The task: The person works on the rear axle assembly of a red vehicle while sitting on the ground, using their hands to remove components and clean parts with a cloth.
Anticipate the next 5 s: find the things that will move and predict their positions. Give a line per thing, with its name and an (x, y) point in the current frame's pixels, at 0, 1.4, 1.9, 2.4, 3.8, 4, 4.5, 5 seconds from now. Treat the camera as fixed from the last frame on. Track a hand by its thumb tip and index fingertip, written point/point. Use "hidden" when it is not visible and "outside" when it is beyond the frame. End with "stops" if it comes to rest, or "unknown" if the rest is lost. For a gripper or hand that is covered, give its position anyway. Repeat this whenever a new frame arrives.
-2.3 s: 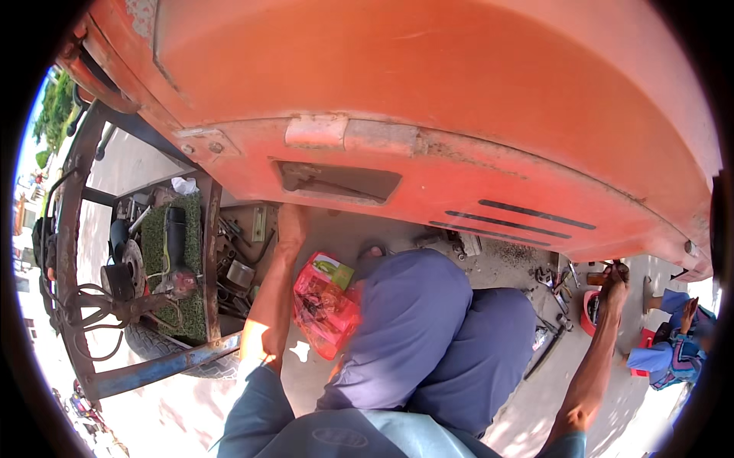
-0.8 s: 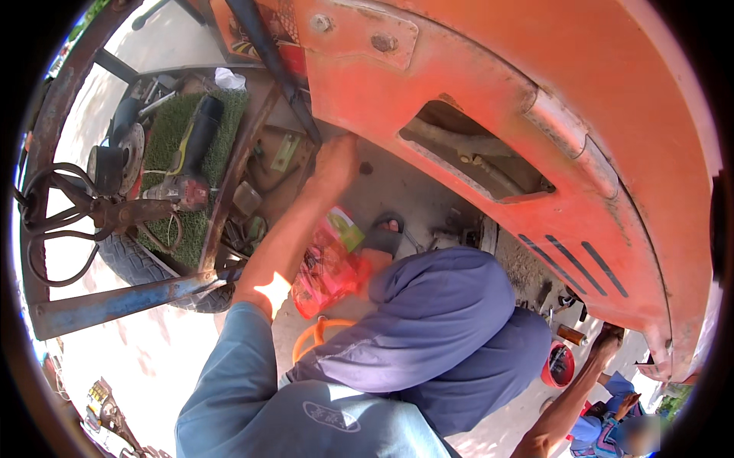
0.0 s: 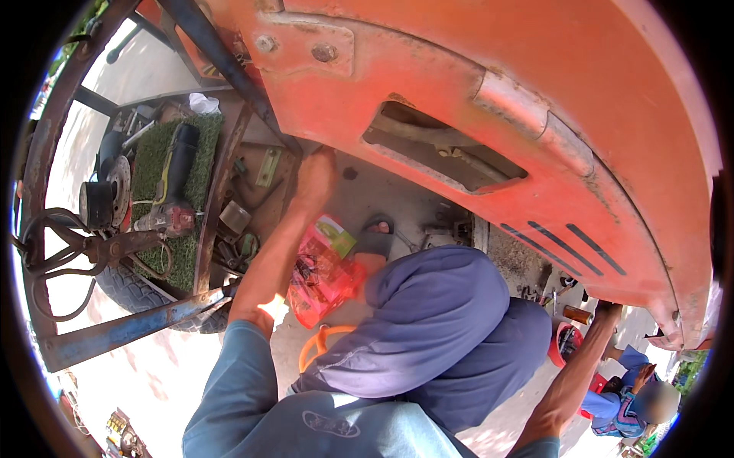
long thin rusty brake rod: hidden (568, 270) (597, 292) (504, 213) stops
orange wheeled stool: (322, 343) (322, 343) (322, 343) hidden (379, 379) (415, 380) hidden hidden
left hand: (331, 159)/(331, 158) (335, 157)/(336, 137) (327, 166)/(331, 155) (335, 201)/(340, 186) (306, 298)/(303, 288) (322, 302)/(318, 291) (278, 319)/(255, 305) (263, 289)/(254, 281)
right hand: (623, 280)/(624, 280) (604, 301)/(600, 294) (604, 307)/(610, 301) (478, 379)/(478, 376) (391, 446)/(382, 444) (429, 429)/(421, 428) (502, 363)/(496, 362) (500, 400)/(493, 399)

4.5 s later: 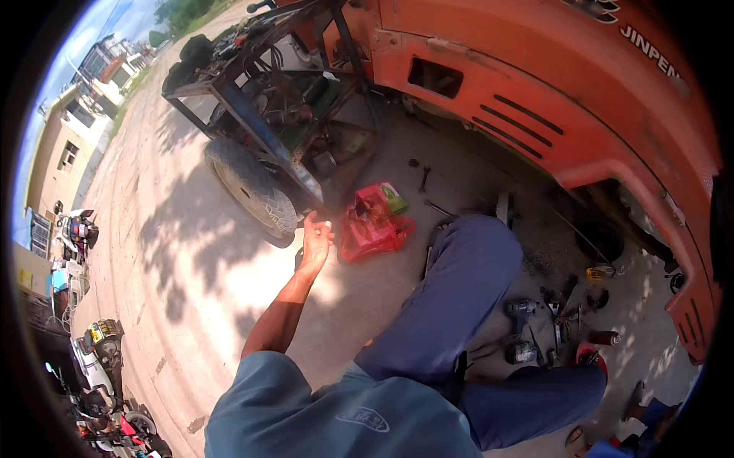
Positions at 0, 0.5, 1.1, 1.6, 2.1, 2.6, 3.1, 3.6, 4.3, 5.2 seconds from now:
long thin rusty brake rod: (570, 227) (570, 227) (570, 227) (576, 231) (579, 249) (548, 227) (540, 223) (576, 255) (551, 233) (620, 240)
left hand: (327, 224)/(314, 212) (325, 207)/(319, 207) (566, 229)/(573, 220) (564, 221)/(563, 215) (547, 233)/(541, 229) (534, 227)/(527, 220) (525, 194)/(531, 186) (535, 219)/(537, 213) (522, 224)/(530, 205) (584, 287)/(580, 277)
right hand: (518, 369)/(512, 371) (506, 418)/(499, 418) outside (610, 306)/(605, 305) (610, 275)/(593, 276) (599, 245)/(584, 248) (599, 246)/(586, 246) (595, 250)/(585, 247) (571, 303)/(569, 305) (577, 305)/(577, 308)

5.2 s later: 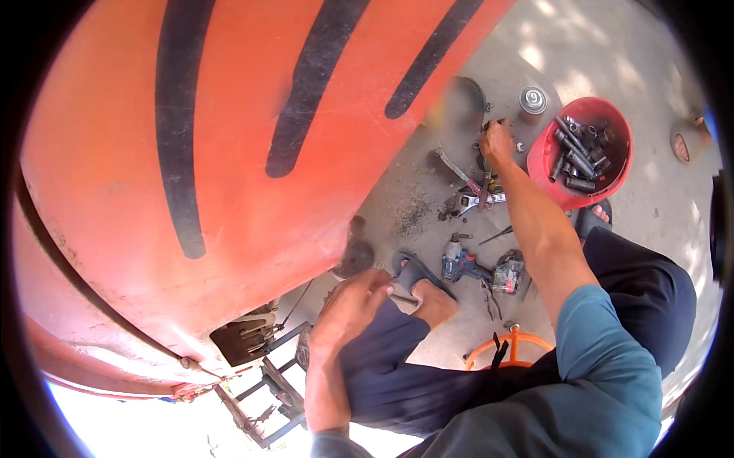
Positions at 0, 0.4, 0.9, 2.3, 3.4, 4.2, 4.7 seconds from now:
long thin rusty brake rod: (299, 300) (299, 300) (299, 300) (345, 229) (289, 319) (298, 297) (308, 289)
rusty flat brake lever arm: (485, 129) (394, 168) hidden hidden hidden (381, 202) (358, 192)
left hand: (388, 290)/(383, 279) (356, 250)/(326, 215) (353, 244)/(331, 212) (363, 249)/(339, 208) (361, 243)/(338, 206) (334, 246)/(347, 246) (320, 234)/(328, 224)
right hand: (484, 134)/(489, 128) (403, 173)/(400, 168) (354, 193)/(345, 186) (352, 196)/(340, 193) (354, 190)/(350, 190) (375, 175)/(372, 174) (375, 180)/(367, 176)

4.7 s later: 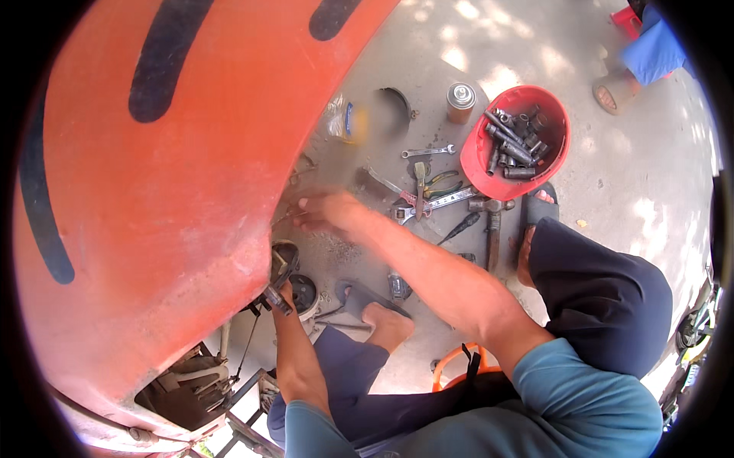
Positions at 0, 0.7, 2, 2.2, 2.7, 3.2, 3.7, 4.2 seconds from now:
long thin rusty brake rod: (252, 332) (252, 337) (243, 342) (243, 345) (243, 345) (246, 330) (222, 371) hidden
rusty flat brake lever arm: (287, 216) (303, 224) (302, 230) (305, 231) (303, 231) hidden hidden hidden
left hand: (256, 273)/(262, 261) (262, 302)/(262, 293) (270, 293)/(265, 290) (277, 288)/(271, 289) (259, 299)/(258, 295) (257, 287)/(260, 282) (298, 295)/(248, 254) (288, 274)/(262, 239)
right hand: (303, 202)/(294, 199) (313, 219)/(301, 209) (305, 216)/(304, 219) (308, 216)/(310, 218) (304, 219)/(304, 218) (289, 217)/(274, 202) (287, 224)/(265, 220) (280, 233)/(262, 230)

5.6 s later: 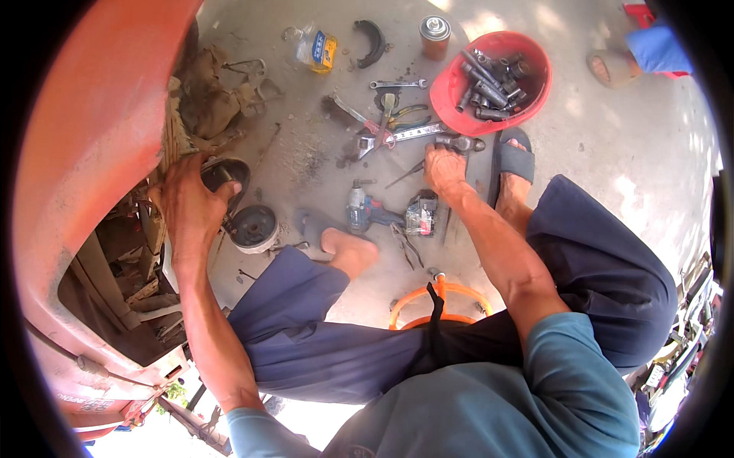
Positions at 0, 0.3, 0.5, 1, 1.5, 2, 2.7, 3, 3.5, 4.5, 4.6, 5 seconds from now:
dark metal pliers: (406, 244) (406, 244) (409, 244) (360, 245) (271, 99) (252, 92) (249, 116) (250, 105) (346, 187) (366, 161) stops
right hand: (432, 161)/(432, 155) (394, 221)/(400, 210) (410, 263)/(420, 254) (372, 258)/(376, 253) (280, 125)/(284, 112) (267, 120)/(259, 107) (269, 140)/(265, 127) (271, 140)/(269, 128) (363, 200)/(360, 192) (244, 131)/(239, 146) (243, 124)/(239, 138) (244, 132)/(242, 142)

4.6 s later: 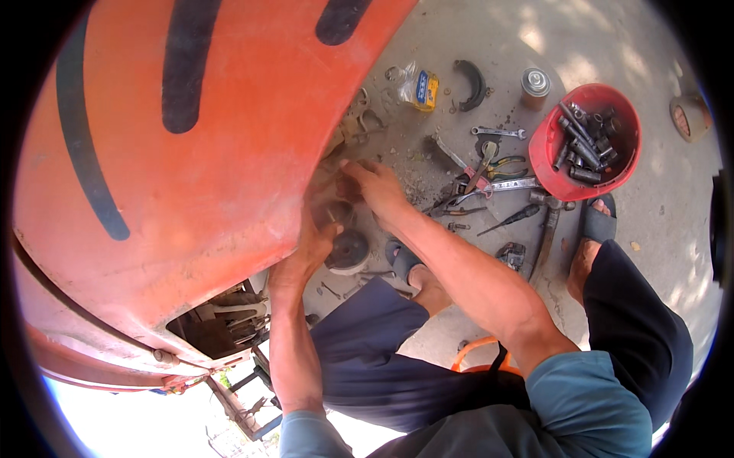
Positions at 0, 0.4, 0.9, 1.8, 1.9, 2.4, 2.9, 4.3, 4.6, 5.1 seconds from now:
right hand: (348, 163)/(342, 174) (348, 170)/(345, 178) (466, 129)/(465, 120) (488, 98)/(493, 92) (488, 96)/(491, 92) (492, 103)/(495, 97) (481, 107)/(480, 105) (345, 164)/(340, 162) (331, 183)/(320, 178) (312, 188)/(305, 181)

